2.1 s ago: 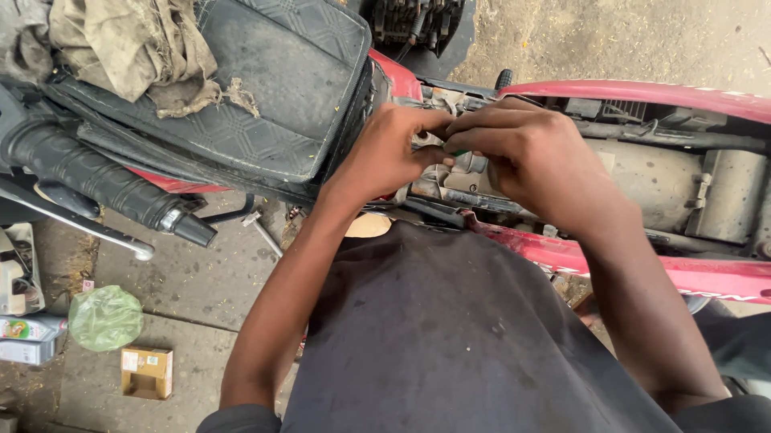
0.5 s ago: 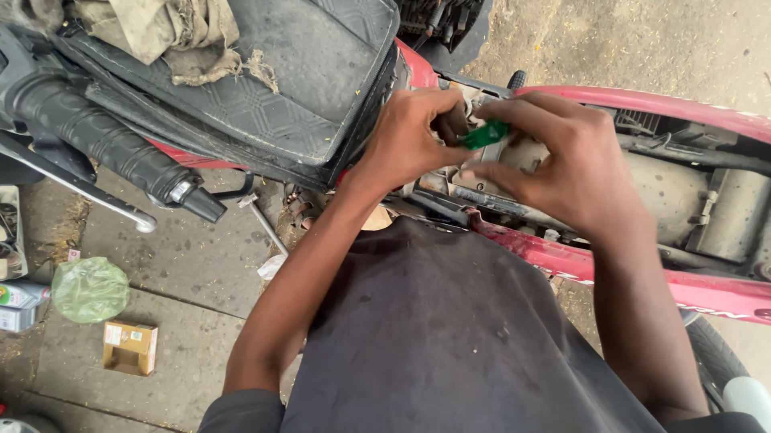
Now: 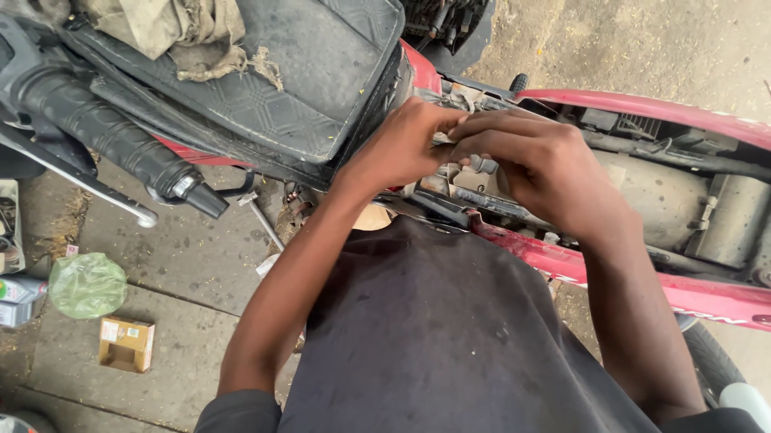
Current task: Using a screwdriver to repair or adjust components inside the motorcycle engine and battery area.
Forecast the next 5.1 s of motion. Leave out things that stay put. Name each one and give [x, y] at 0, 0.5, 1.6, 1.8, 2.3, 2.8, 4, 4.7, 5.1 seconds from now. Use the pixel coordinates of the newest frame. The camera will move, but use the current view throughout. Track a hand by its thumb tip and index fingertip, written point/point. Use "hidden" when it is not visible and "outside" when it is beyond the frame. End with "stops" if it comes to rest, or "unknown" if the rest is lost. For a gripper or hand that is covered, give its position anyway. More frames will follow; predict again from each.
green-handled screwdriver with yellow shaft: [482, 137] [478, 136] [471, 153] [470, 156] [474, 155] [474, 143] [487, 150] [474, 128] [401, 94]
left hand: [464, 160]/[475, 136] [481, 178]/[491, 112] [460, 169]/[483, 136] [469, 169]/[472, 136] [481, 173]/[500, 119] [482, 173]/[461, 124] [472, 162]/[489, 122] [438, 151]/[466, 118] [418, 98]/[428, 84]
right hand: [509, 172]/[457, 151] [523, 155]/[489, 135] [503, 179]/[469, 157] [477, 192]/[463, 141] [509, 177]/[477, 144] [483, 153]/[495, 128] [494, 172]/[483, 126] [501, 136]/[509, 93] [512, 137]/[517, 108]

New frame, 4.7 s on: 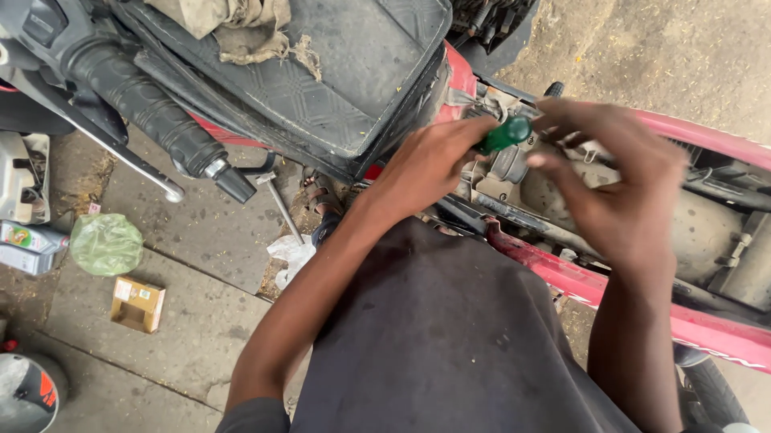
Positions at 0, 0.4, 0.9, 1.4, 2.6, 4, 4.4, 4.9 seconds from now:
green-handled screwdriver with yellow shaft: [501, 136] [430, 94] [455, 61] [457, 99] [509, 88] [537, 71] [550, 88] [546, 73]
left hand: [461, 155]/[494, 125] [447, 99]/[460, 87] [461, 67]/[475, 44] [451, 102]/[477, 71] [505, 95]/[519, 63] [506, 97]/[515, 68] [477, 141]/[494, 120] [455, 80]/[464, 56]
right hand: [528, 149]/[543, 107] [539, 150]/[548, 121] [459, 140]/[479, 99] [460, 154]/[480, 120] [465, 149]/[482, 127] [517, 96]/[536, 41] [615, 66]/[567, 101] [590, 63]/[526, 114]

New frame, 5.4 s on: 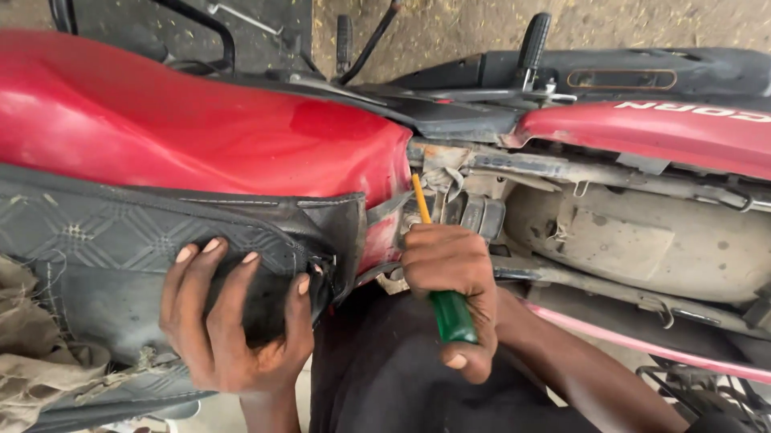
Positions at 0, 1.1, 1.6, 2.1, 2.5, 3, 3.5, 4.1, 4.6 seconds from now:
green-handled screwdriver with yellow shaft: [441, 271] [482, 256] [449, 257] [449, 264] [465, 251] [749, 363] [665, 354] [673, 332] [529, 287]
left hand: [294, 264]/[247, 260] [294, 266]/[254, 259] [291, 267]/[252, 258] [293, 267]/[251, 259] [293, 264]/[249, 253] [422, 251]/[396, 205] [416, 239]/[411, 202] [406, 235]/[418, 211] [403, 233]/[415, 212]
right hand: [450, 359]/[445, 296] [533, 309]/[503, 297] [451, 325]/[454, 301] [471, 317]/[447, 296] [428, 290]/[465, 294] outside/[730, 381] [600, 298]/[621, 345] [728, 327]/[690, 333] [523, 264]/[529, 292]

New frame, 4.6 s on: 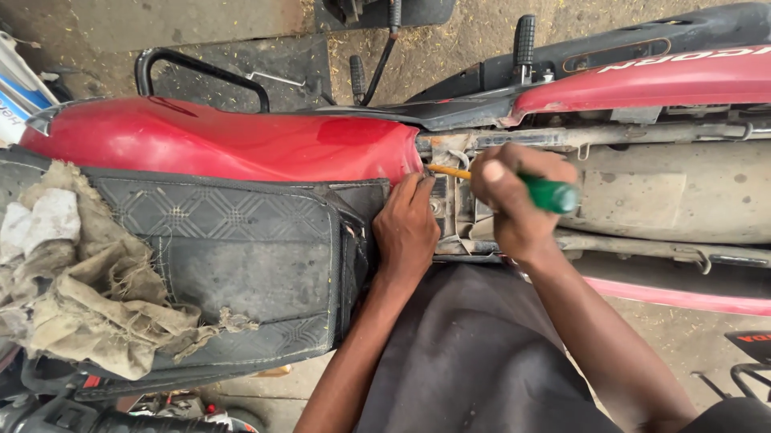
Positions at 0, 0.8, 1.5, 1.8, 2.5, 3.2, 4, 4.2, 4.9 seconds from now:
green-handled screwdriver with yellow shaft: [516, 188] [417, 212] [504, 163] [491, 177] [500, 177] [483, 197] [463, 209] [473, 193] [484, 177]
left hand: [423, 200]/[429, 179] [443, 222]/[431, 207] [455, 219]/[446, 198] [455, 218]/[444, 194] [458, 219]/[444, 204] [448, 218]/[439, 195] [445, 232]/[415, 176] [446, 230]/[438, 186] [458, 219]/[443, 205]
right hand: [504, 164]/[520, 198] [387, 213]/[410, 212] [482, 156]/[506, 171] [459, 172]/[478, 186] [482, 162]/[506, 182] [454, 203]/[479, 206] [443, 224]/[468, 207] [441, 211]/[466, 203] [454, 192]/[484, 184]

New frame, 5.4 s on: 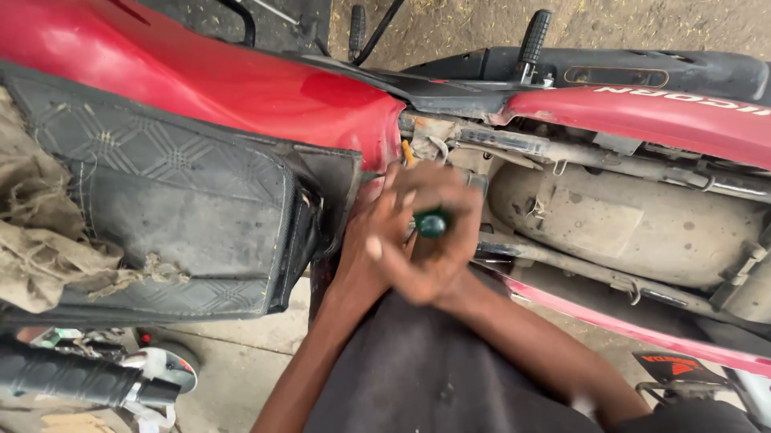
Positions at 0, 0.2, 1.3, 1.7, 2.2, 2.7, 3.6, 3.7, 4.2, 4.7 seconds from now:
green-handled screwdriver with yellow shaft: [426, 216] [418, 216] hidden hidden [403, 199] [408, 221] [410, 182] [410, 202] [419, 225] [391, 220]
left hand: [422, 226]/[418, 185] [416, 218]/[407, 184] [465, 160]/[482, 117] [482, 157]/[486, 111] [337, 183]/[372, 141] [403, 196]/[398, 174] [402, 192]/[394, 173] [408, 189]/[392, 176] [415, 199]/[413, 176] [408, 206]/[397, 181]
right hand: [369, 231]/[402, 202] [376, 227]/[405, 224] [413, 193]/[439, 161] [418, 202]/[430, 158] [426, 209]/[404, 173] [388, 282]/[399, 238] [421, 272]/[424, 217] [426, 258]/[431, 212] [442, 286]/[397, 246] [430, 275]/[396, 239]

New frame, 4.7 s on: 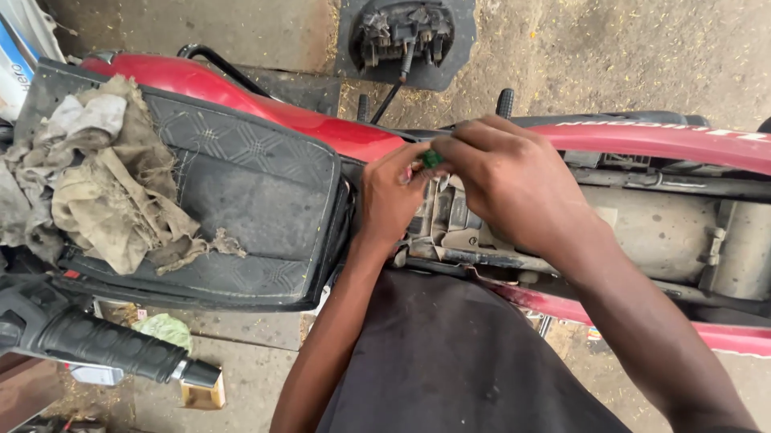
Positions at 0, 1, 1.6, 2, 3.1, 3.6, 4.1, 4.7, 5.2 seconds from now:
green-handled screwdriver with yellow shaft: [430, 159] hidden [437, 158] [435, 157] [431, 157] [417, 165] [428, 160] [441, 155] [455, 150]
left hand: [436, 169]/[429, 146] [441, 174]/[430, 136] [435, 161]/[419, 151] [441, 168]/[434, 140] [440, 163]/[413, 147] [445, 174]/[427, 144] [454, 183]/[441, 128] [444, 163]/[425, 144] [459, 171]/[456, 140]
right hand: [465, 174]/[442, 143] [456, 181]/[433, 152] [440, 179]/[441, 151] [468, 191]/[424, 173] [438, 176]/[450, 145] [471, 183]/[424, 155] [472, 186]/[436, 163] [448, 178]/[467, 155] [474, 151]/[451, 113]

